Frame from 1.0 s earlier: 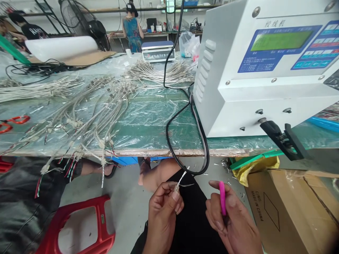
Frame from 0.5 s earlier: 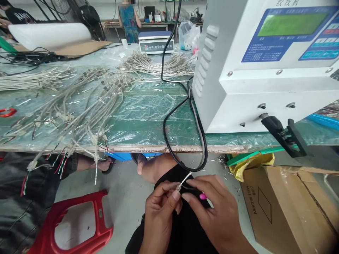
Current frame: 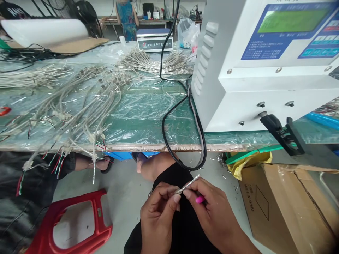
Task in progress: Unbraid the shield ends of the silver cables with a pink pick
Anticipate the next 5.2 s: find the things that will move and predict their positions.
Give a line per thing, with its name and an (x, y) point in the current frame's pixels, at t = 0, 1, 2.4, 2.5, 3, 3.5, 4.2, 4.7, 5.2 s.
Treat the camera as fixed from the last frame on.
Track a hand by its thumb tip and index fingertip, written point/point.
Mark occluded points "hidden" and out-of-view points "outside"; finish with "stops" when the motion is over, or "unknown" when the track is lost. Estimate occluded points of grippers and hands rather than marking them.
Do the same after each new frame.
pink pick: (200, 200) (211, 219) (207, 194) (205, 193) (204, 198) (205, 198) (199, 198) (197, 206) (223, 193)
silver shielded cable: (179, 192) (184, 206) (183, 208) (182, 208) (179, 210) (180, 203) (177, 202) (175, 218) (173, 204)
left hand: (179, 193)/(179, 194) (189, 209)/(188, 203) (179, 205)/(188, 216) (178, 204)/(188, 213) (177, 203)/(187, 216) (181, 205)/(185, 211) (175, 201)/(184, 209) (180, 219)/(177, 217) (177, 206)/(178, 206)
right hand: (186, 190)/(187, 200) (191, 205)/(190, 215) (183, 193)/(189, 203) (183, 190)/(188, 201) (181, 196)/(183, 209) (185, 190)/(186, 206) (181, 190)/(182, 202) (181, 201)/(179, 209) (240, 178)/(216, 185)

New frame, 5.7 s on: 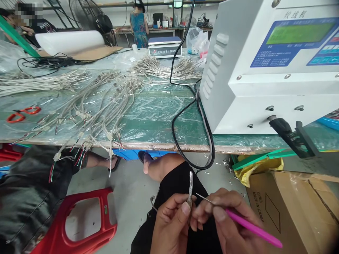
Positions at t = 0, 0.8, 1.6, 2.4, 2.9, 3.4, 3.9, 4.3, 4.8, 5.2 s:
pink pick: (245, 224) (228, 234) (229, 232) (235, 237) (247, 218) (247, 209) (247, 223) (241, 208) (232, 205) (238, 200)
silver shielded cable: (189, 201) (185, 200) (186, 199) (187, 208) (184, 204) (189, 209) (192, 207) (192, 207) (187, 208) (190, 208)
left hand: (189, 203)/(193, 200) (189, 206)/(183, 203) (187, 205)/(184, 203) (189, 210)/(184, 212) (179, 205)/(183, 209) (178, 209)/(195, 213) (180, 207)/(192, 212) (182, 206)/(192, 208) (177, 204)/(187, 216) (181, 205)/(190, 211)
right hand: (213, 205)/(214, 208) (197, 206)/(201, 215) (195, 204)/(199, 215) (197, 205)/(202, 223) (214, 199)/(214, 202) (209, 208)/(208, 192) (207, 196)/(213, 203) (201, 198)/(209, 197) (200, 202)/(209, 202) (204, 189)/(211, 192)

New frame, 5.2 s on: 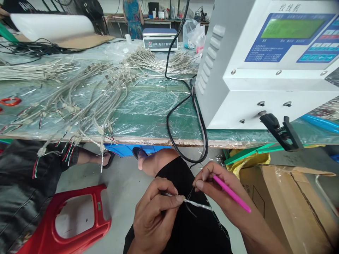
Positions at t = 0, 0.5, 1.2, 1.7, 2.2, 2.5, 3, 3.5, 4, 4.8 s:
pink pick: (229, 191) (230, 202) (229, 223) (224, 219) (222, 215) (221, 212) (211, 206) (246, 226) (233, 225) (222, 223)
silver shielded cable: (183, 200) (186, 202) (180, 191) (180, 192) (177, 188) (177, 188) (181, 192) (180, 193) (177, 188) (175, 188)
left hand: (175, 198)/(183, 203) (182, 199)/(186, 201) (183, 194)/(178, 195) (183, 194)/(180, 194) (177, 188)/(179, 188) (176, 187)/(180, 190) (181, 193)/(184, 192) (181, 195)/(179, 194) (178, 189)/(178, 190) (178, 192)/(172, 188)
right hand: (197, 181)/(204, 184) (191, 195)/(201, 195) (195, 191)/(201, 193) (185, 188)/(196, 194) (189, 185)/(200, 194) (190, 183)/(202, 192) (185, 184)/(194, 191) (241, 212)/(204, 201) (212, 196)/(196, 202) (195, 191)/(186, 205)

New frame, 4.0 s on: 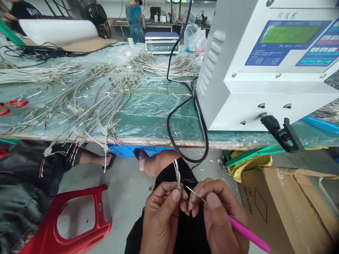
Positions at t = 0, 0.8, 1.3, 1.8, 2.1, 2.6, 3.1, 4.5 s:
pink pick: (234, 224) (223, 223) (241, 212) (218, 217) (214, 217) (221, 207) (232, 186) (219, 214)
silver shielded cable: (179, 188) (177, 188) (178, 192) (184, 192) (183, 191) (179, 195) (182, 196) (182, 194)
left hand: (179, 189)/(180, 190) (180, 192)/(174, 188) (177, 192)/(179, 192) (175, 199)/(188, 196) (181, 194)/(184, 191) (175, 189)/(181, 204) (179, 188)/(183, 206) (178, 192)/(184, 196)
right hand: (214, 196)/(198, 202) (197, 191)/(188, 205) (211, 184)/(198, 185) (192, 191)/(187, 193) (194, 190)/(190, 191) (202, 185)/(199, 186) (204, 170)/(194, 168) (183, 192)/(183, 192)

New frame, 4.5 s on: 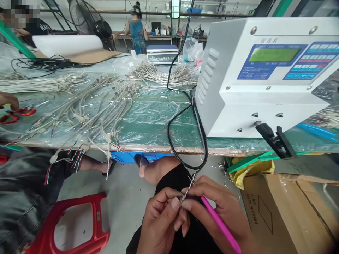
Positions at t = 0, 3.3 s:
left hand: (178, 198)/(184, 202) (83, 200)/(97, 182)
right hand: (182, 199)/(183, 198) (131, 167)/(129, 164)

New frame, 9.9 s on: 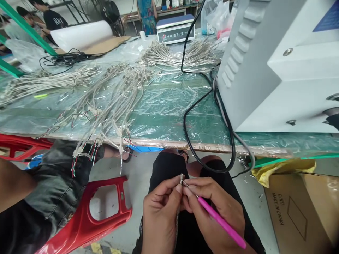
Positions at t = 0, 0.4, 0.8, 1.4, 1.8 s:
pink pick: (217, 217) (219, 212) (232, 205) (221, 225) (220, 225)
left hand: (187, 185)/(184, 178) (189, 185)/(184, 178) (185, 193)/(182, 181) (187, 191)/(183, 184) (187, 189)/(183, 182)
right hand: (190, 189)/(189, 195) (192, 184)/(190, 188) (201, 177)/(199, 181) (193, 197)/(192, 203) (192, 194)/(191, 201)

